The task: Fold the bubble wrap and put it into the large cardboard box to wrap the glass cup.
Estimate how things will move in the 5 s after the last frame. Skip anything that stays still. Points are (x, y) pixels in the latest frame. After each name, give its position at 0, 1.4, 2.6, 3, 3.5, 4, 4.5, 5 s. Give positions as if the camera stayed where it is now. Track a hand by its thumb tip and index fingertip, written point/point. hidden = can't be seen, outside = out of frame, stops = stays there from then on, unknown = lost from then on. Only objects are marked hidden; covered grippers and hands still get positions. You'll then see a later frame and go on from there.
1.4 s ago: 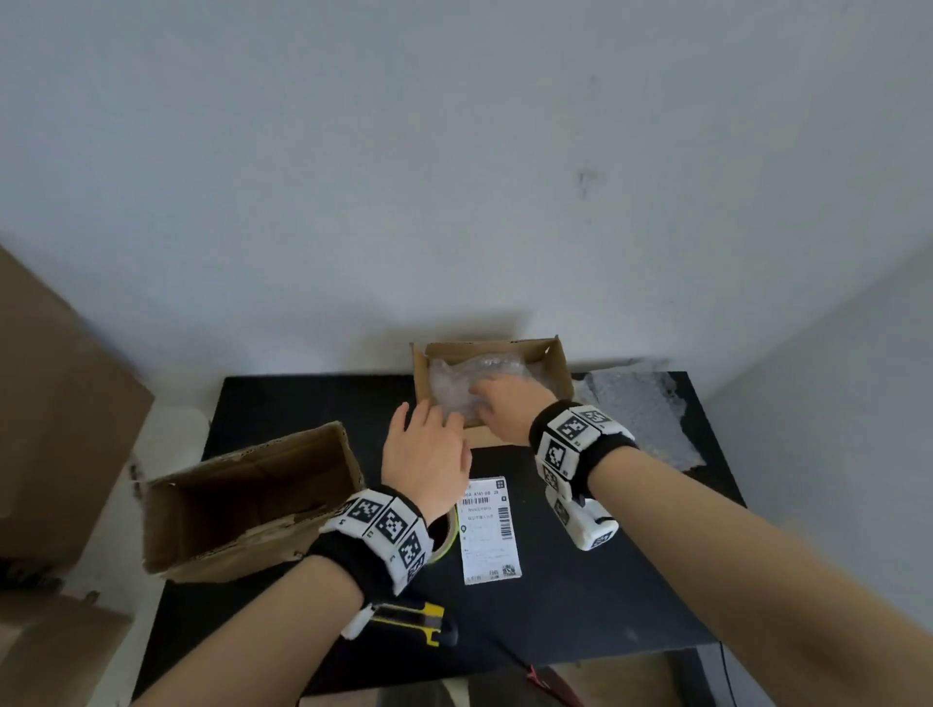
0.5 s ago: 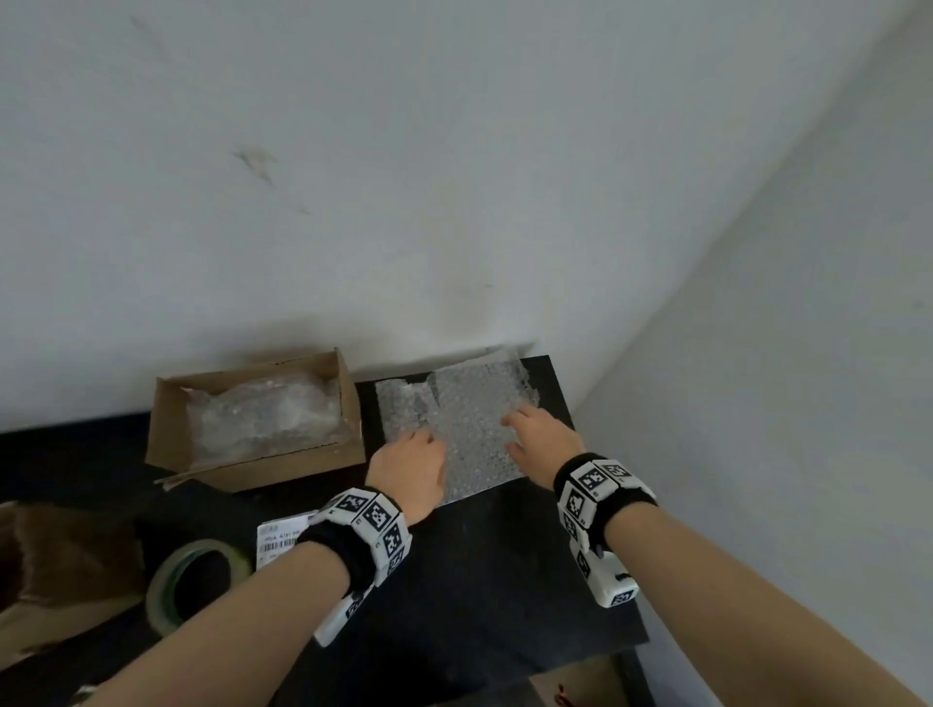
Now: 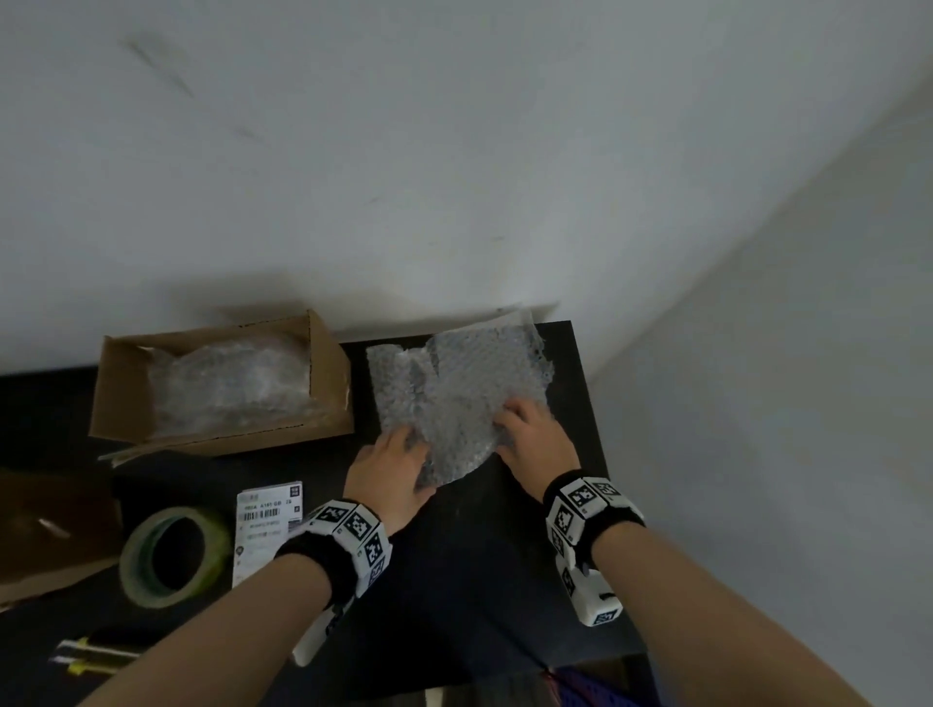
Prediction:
clear bubble wrap sheet: (461, 394) (423, 370) (159, 343) (102, 363) (112, 381) (203, 371) (216, 378) (211, 381)
left hand: (439, 481)/(432, 435) (357, 306)/(366, 312) (12, 336)/(12, 306) outside outside (55, 376)/(81, 372) (98, 381)/(88, 361) (95, 378)/(98, 373)
right hand: (497, 444)/(497, 419) (466, 351)/(503, 263) (277, 343)/(280, 318) (214, 294)/(229, 290) (193, 383)/(237, 400) (297, 352)/(281, 355) (323, 364)/(297, 346) (340, 395)/(294, 376)

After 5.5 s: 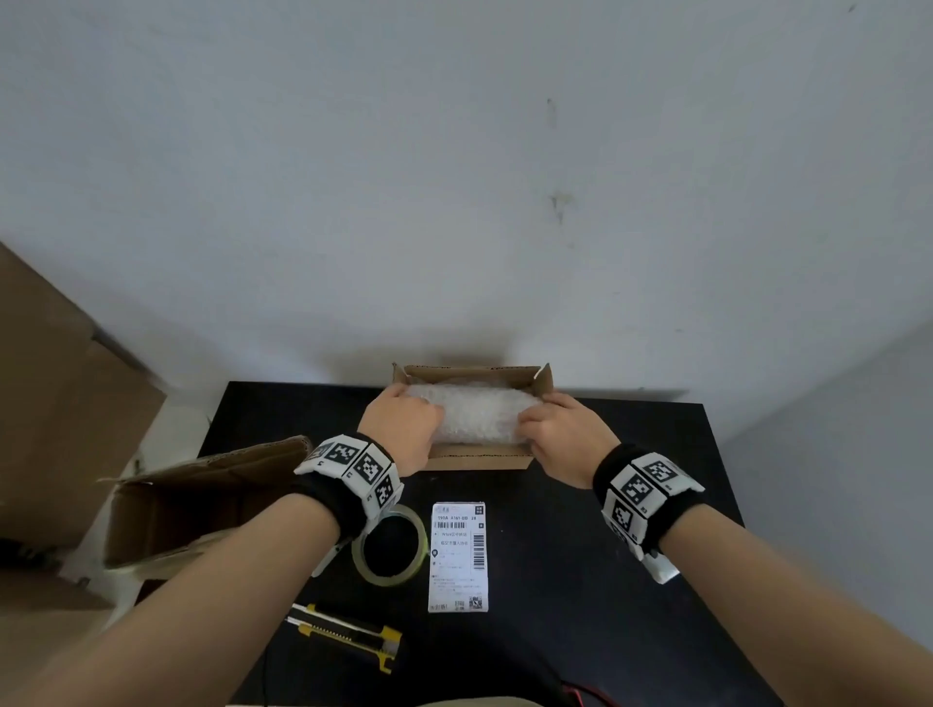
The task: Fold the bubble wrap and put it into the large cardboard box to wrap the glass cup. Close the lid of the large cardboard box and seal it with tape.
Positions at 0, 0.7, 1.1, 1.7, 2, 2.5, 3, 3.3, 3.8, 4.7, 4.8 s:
brown cardboard box with flaps: (472, 418) (472, 418) (472, 418) (472, 418) (472, 418) (472, 418) (472, 418) (472, 418) (491, 426) stops
left hand: (429, 432)/(437, 424) (452, 451)/(457, 433) (471, 453)/(469, 433) (467, 438)/(448, 393) (483, 437)/(463, 403) (478, 447)/(471, 436) (483, 465)/(461, 467) (476, 458)/(455, 451) (449, 449)/(457, 399) (474, 452)/(449, 395) (477, 462)/(455, 413)
right hand: (532, 439)/(515, 439) (501, 433)/(507, 409) (471, 447)/(479, 404) (489, 437)/(482, 403) (487, 439)/(484, 414) (505, 446)/(494, 429) (501, 476)/(506, 447) (507, 484)/(508, 449) (557, 421)/(561, 402) (510, 474)/(525, 435) (519, 485)/(527, 437)

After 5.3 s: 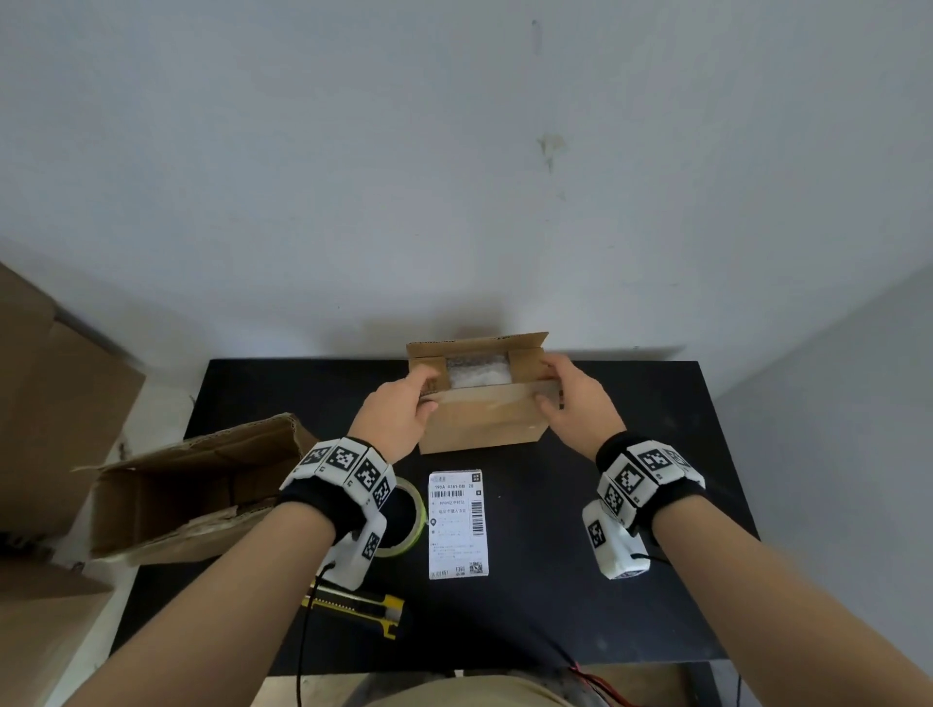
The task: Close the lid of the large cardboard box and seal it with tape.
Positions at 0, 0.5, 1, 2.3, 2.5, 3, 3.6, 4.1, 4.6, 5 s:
yellow-green tape roll: (397, 518) (397, 518) (397, 518) (397, 518) (397, 518) (391, 510) (400, 507) (402, 486) (405, 430) (408, 399)
left hand: (434, 402)/(438, 370) (432, 399)/(432, 354) (431, 399)/(447, 366) (427, 452)/(451, 414) (417, 498)/(431, 471) (396, 549)/(399, 533) (397, 537)/(405, 517) (392, 544)/(399, 532) (386, 498)/(396, 479) (398, 453)/(404, 440)
right hand: (537, 396)/(541, 356) (539, 397)/(513, 352) (490, 442)/(491, 392) (492, 463)/(486, 450) (461, 485)/(457, 468) (427, 536)/(427, 502) (442, 514)/(433, 489) (440, 493)/(432, 468) (454, 444)/(443, 429) (455, 406)/(443, 390)

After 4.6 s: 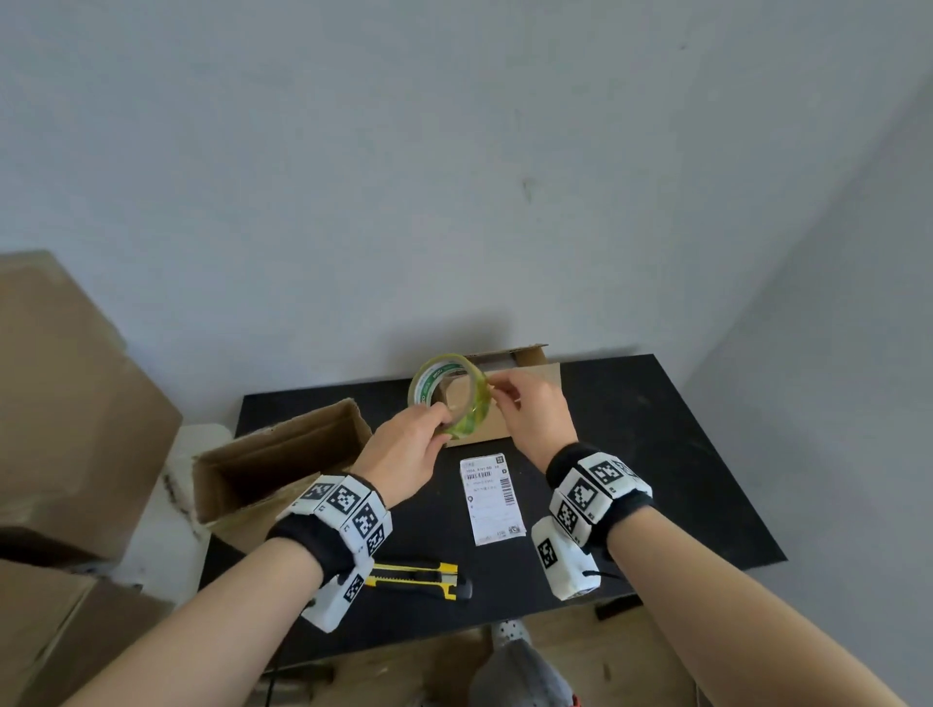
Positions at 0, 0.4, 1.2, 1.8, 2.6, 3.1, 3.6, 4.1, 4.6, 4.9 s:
yellow-green tape roll: (449, 395) (446, 374) (467, 355) (488, 360) (491, 369) (483, 387) (482, 367) (484, 354) (483, 340) (478, 345)
left hand: (450, 434)/(454, 421) (452, 404)/(453, 396) (470, 366)/(477, 358) (486, 349)/(494, 339) (498, 361)/(503, 348) (499, 411)/(501, 409) (495, 401)/(496, 400) (496, 383)/(498, 382) (476, 388)/(490, 364) (458, 407)/(479, 375)
right hand: (495, 387)/(484, 380) (490, 364)/(478, 355) (528, 373)/(516, 359) (530, 396)/(514, 362) (521, 364)/(515, 373) (519, 376)/(515, 366) (519, 340)/(500, 328) (512, 326)/(507, 321) (505, 318)/(492, 317) (508, 336)/(487, 321)

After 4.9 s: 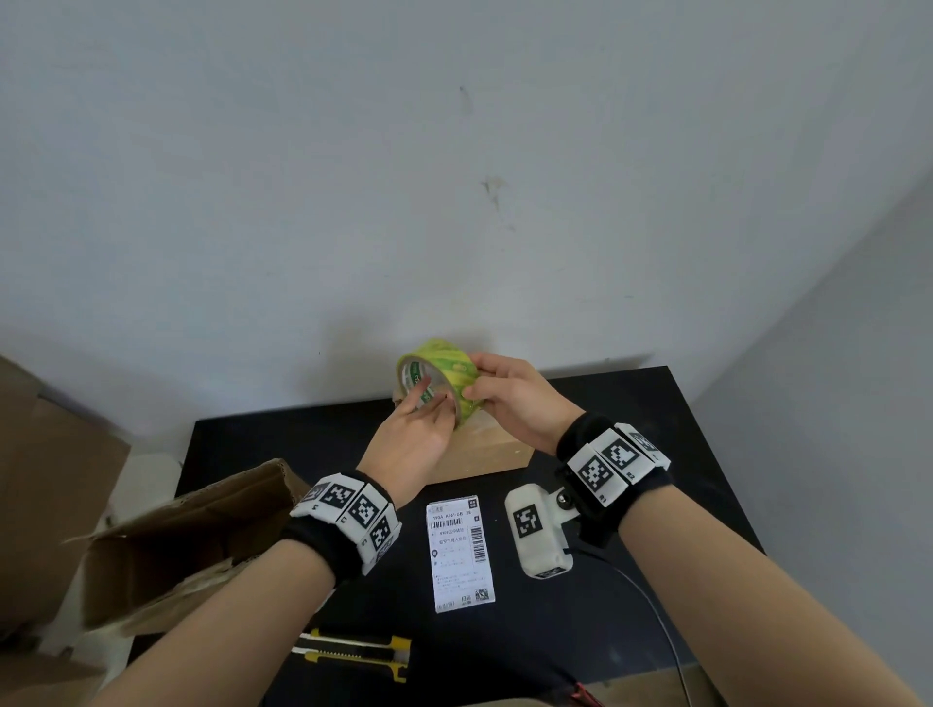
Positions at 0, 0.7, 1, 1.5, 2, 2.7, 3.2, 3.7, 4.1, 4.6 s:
yellow-green tape roll: (439, 383) (438, 392) (442, 393) (446, 395) (452, 381) (454, 370) (460, 377) (458, 388) stops
left hand: (412, 461)/(438, 423) (446, 434)/(440, 420) (450, 435)/(442, 425) (445, 434)/(446, 422) (450, 416)/(453, 400) (424, 384)/(433, 356) (449, 373)/(427, 367) (432, 392)/(426, 381) (434, 398)/(427, 390) (446, 405)/(427, 401)
right hand: (461, 392)/(439, 367) (459, 378)/(450, 367) (469, 395)/(467, 380) (481, 369)/(477, 371) (489, 372)/(492, 367) (522, 375)/(520, 373) (524, 378)/(528, 386) (517, 438)/(528, 392) (514, 433)/(525, 390) (527, 383)/(532, 387)

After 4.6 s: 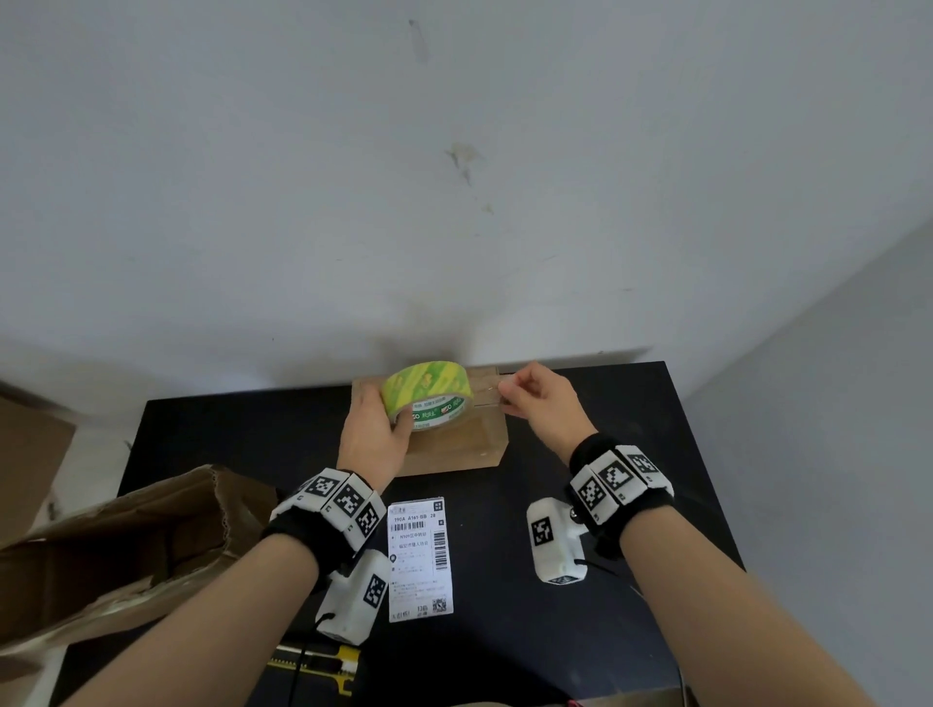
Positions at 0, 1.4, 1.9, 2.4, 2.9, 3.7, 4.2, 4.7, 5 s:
brown cardboard box with flaps: (440, 424) (437, 429) (428, 427) (421, 427) (425, 430) (451, 430) stops
yellow-green tape roll: (427, 395) (451, 385) (415, 382) (400, 392) (355, 400) (337, 417) (335, 422) (347, 430) (349, 429)
left hand: (409, 406)/(389, 400) (429, 400)/(415, 374) (396, 398)/(387, 380) (377, 411)/(373, 390) (343, 414)/(358, 376) (368, 402)/(345, 423) (369, 404)/(341, 423) (371, 426)/(348, 441) (369, 425)/(354, 436)
right hand: (502, 386)/(506, 391) (467, 465)/(485, 368) (468, 446)/(485, 369) (467, 458)/(459, 363) (478, 466)/(459, 374) (510, 461)/(488, 372) (493, 459)/(479, 359) (489, 460)/(472, 371) (491, 462)/(473, 373)

